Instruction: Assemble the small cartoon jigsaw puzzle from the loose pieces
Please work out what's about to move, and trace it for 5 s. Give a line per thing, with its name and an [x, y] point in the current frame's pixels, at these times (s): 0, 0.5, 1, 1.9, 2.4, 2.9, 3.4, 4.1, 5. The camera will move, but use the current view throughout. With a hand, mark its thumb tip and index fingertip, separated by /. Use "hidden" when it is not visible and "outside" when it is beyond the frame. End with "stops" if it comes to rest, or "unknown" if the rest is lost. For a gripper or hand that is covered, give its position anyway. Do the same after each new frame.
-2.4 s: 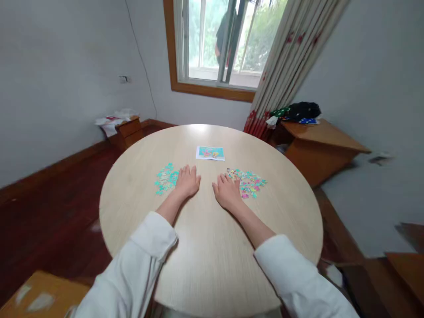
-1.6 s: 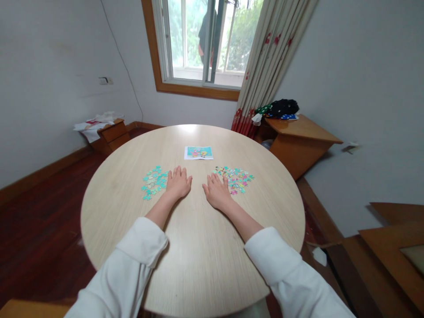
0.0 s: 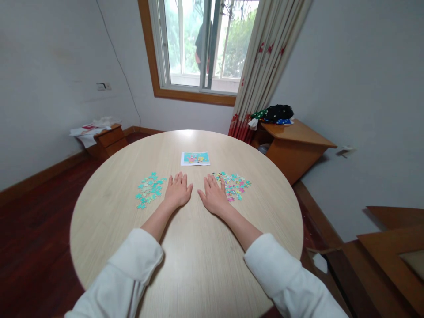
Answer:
SpongeBob reference picture sheet: [195, 159] [194, 159] [193, 181] [198, 195] [198, 181] [194, 145] [191, 137] stops
left hand: [191, 184]/[185, 176] [185, 179]/[180, 172] [182, 183]/[185, 177] [184, 192]/[183, 182] [189, 175]/[187, 173] [184, 136]/[182, 142] [174, 124]/[174, 137] [175, 125]/[176, 139] [171, 126]/[167, 142]
right hand: [199, 191]/[205, 178] [191, 169]/[195, 163] [193, 197]/[193, 188] [200, 199]/[203, 184] [203, 165]/[207, 162] [205, 132]/[205, 145] [208, 119]/[205, 137] [209, 120]/[207, 137] [210, 125]/[213, 141]

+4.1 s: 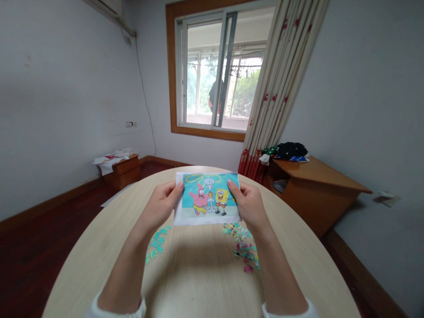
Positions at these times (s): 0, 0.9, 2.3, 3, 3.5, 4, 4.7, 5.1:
SpongeBob reference picture sheet: [207, 198] [207, 199] [206, 197] [206, 197] [203, 195] [203, 184] [202, 192] [203, 191]
left hand: [190, 184]/[189, 196] [186, 186]/[179, 200] [182, 185]/[169, 204] [181, 186]/[168, 203] [181, 186]/[177, 201] [178, 185]/[180, 180] [182, 185]/[174, 197] [179, 182]/[172, 196]
right hand: [226, 181]/[223, 194] [228, 186]/[230, 200] [228, 186]/[242, 201] [230, 185]/[241, 201] [224, 189]/[233, 203] [231, 188]/[228, 182] [228, 186]/[231, 196] [233, 184]/[244, 201]

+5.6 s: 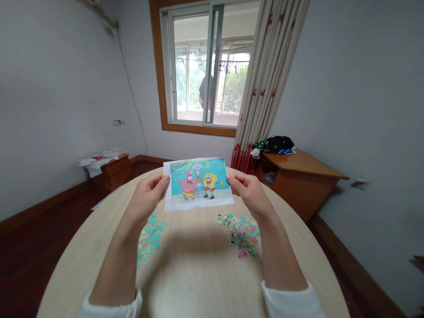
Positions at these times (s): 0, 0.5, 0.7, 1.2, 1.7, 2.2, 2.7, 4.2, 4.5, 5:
SpongeBob reference picture sheet: [197, 184] [197, 185] [198, 185] [199, 186] [200, 186] [205, 177] [199, 173] [197, 179] [200, 177] [203, 179]
left hand: [172, 177]/[166, 191] [172, 177]/[162, 195] [174, 177]/[162, 196] [176, 178]/[166, 195] [178, 178]/[166, 196] [177, 180]/[179, 181] [178, 178]/[177, 182] [166, 175]/[166, 185] [170, 177]/[163, 192] [187, 182]/[179, 196]
right hand: [225, 176]/[231, 190] [224, 175]/[225, 186] [223, 175]/[226, 188] [219, 177]/[217, 187] [219, 179]/[216, 187] [221, 178]/[217, 179] [222, 175]/[220, 185] [224, 175]/[233, 189] [227, 173]/[234, 187] [228, 171]/[226, 175]

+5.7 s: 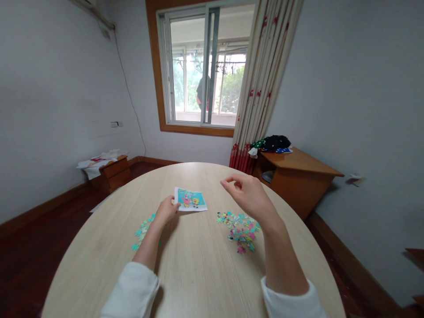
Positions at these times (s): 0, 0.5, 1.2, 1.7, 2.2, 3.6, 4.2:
SpongeBob reference picture sheet: [191, 200] [210, 204] stops
left hand: [178, 203]/[178, 201] [174, 200]/[172, 204] [180, 173]/[203, 171] [183, 180]/[218, 191] [175, 186]/[215, 196] [207, 201]/[206, 193] [196, 180]/[218, 184]
right hand: [222, 180]/[221, 187] [216, 196]/[218, 202] [205, 179]/[196, 164] [217, 183]/[182, 185] [212, 184]/[185, 189] [176, 243]/[176, 188] [208, 178]/[189, 180]

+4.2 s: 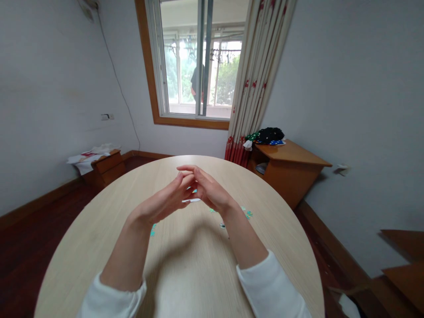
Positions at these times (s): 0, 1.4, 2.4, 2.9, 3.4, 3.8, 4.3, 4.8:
left hand: [182, 169]/[205, 173] [192, 172]/[202, 172] [189, 174]/[189, 177] [177, 172]/[171, 182] [180, 171]/[170, 184] [167, 167]/[155, 180] [186, 180]/[176, 189] [195, 226]/[193, 233]
right hand: [193, 167]/[175, 170] [159, 230]/[158, 177] [175, 214]/[170, 176] [176, 214]/[171, 179] [175, 217]/[171, 185] [178, 240]/[178, 208] [201, 219]/[210, 205] [204, 219]/[202, 212]

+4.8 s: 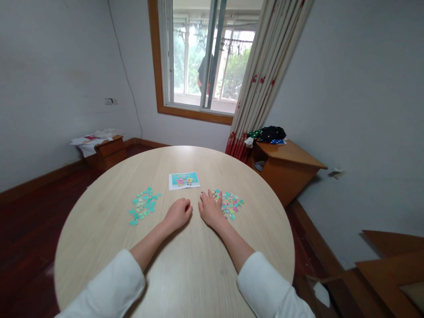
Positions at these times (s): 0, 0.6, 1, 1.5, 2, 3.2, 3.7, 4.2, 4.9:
dark patterned puzzle piece: [202, 193] [185, 207] [187, 210] [184, 211] [184, 211] [179, 196] [176, 200] [178, 203] [179, 202]
left hand: [191, 207]/[189, 213] [182, 209]/[187, 208] [184, 211]/[189, 209] [182, 211]/[183, 211] [180, 210]/[184, 208] [181, 200]/[180, 196] [177, 198]/[175, 198] [181, 204]/[181, 199] [182, 204]/[183, 198]
right hand: [200, 202]/[198, 197] [195, 211]/[184, 211] [205, 202]/[198, 198] [204, 204]/[199, 202] [201, 203]/[199, 203] [200, 204]/[199, 202] [201, 203]/[200, 203] [201, 204]/[199, 203] [199, 201]/[197, 198]

